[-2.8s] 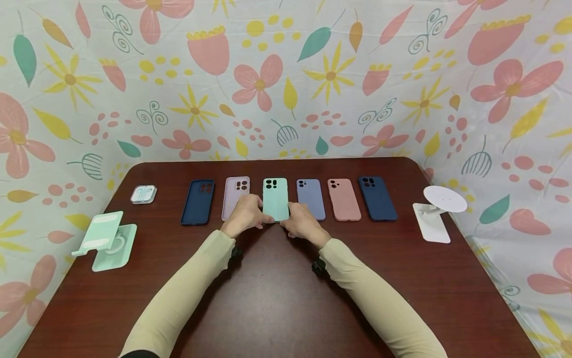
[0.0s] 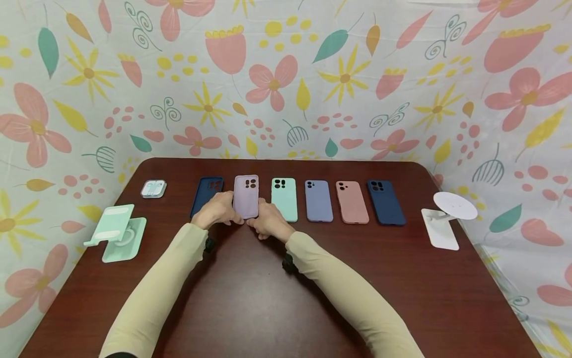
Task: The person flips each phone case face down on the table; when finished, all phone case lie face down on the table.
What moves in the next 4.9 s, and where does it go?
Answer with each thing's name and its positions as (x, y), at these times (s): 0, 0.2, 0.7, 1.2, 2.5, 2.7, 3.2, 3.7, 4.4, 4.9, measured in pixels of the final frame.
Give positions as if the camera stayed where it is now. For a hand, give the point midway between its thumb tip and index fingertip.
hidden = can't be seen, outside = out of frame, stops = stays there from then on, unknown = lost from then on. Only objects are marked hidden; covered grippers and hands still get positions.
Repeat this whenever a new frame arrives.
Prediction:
left hand: (249, 211) (249, 210) (249, 207) (253, 206) (259, 204) (259, 204) (249, 197) (243, 199) (244, 201) (248, 206)

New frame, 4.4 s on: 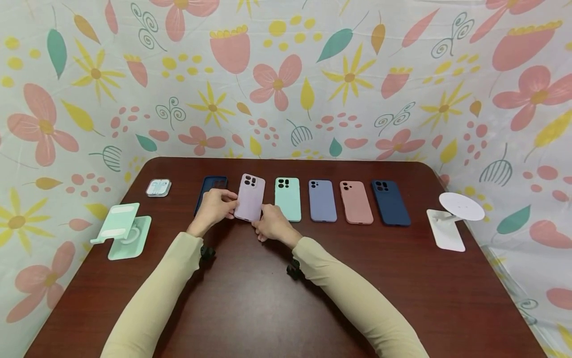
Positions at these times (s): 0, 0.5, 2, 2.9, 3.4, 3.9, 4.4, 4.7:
left hand: (248, 200) (252, 206) (211, 196) (212, 198) (212, 206) (215, 203) (218, 200) (223, 199)
right hand: (263, 220) (265, 219) (232, 220) (229, 211) (228, 209) (227, 206) stops

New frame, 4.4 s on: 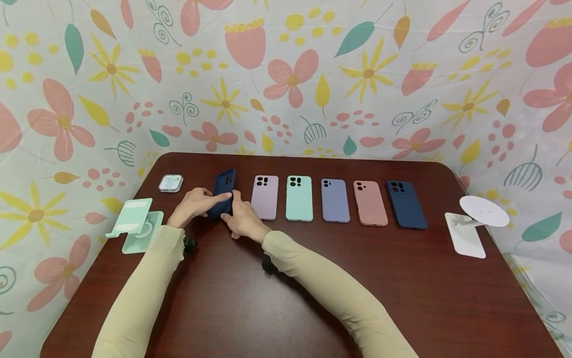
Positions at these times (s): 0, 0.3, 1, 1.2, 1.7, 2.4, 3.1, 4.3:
left hand: (230, 197) (234, 197) (233, 196) (231, 196) (223, 190) (221, 192) (218, 195) (220, 205)
right hand: (236, 202) (235, 202) (232, 203) (231, 204) (232, 209) (231, 215) (234, 217) (239, 210)

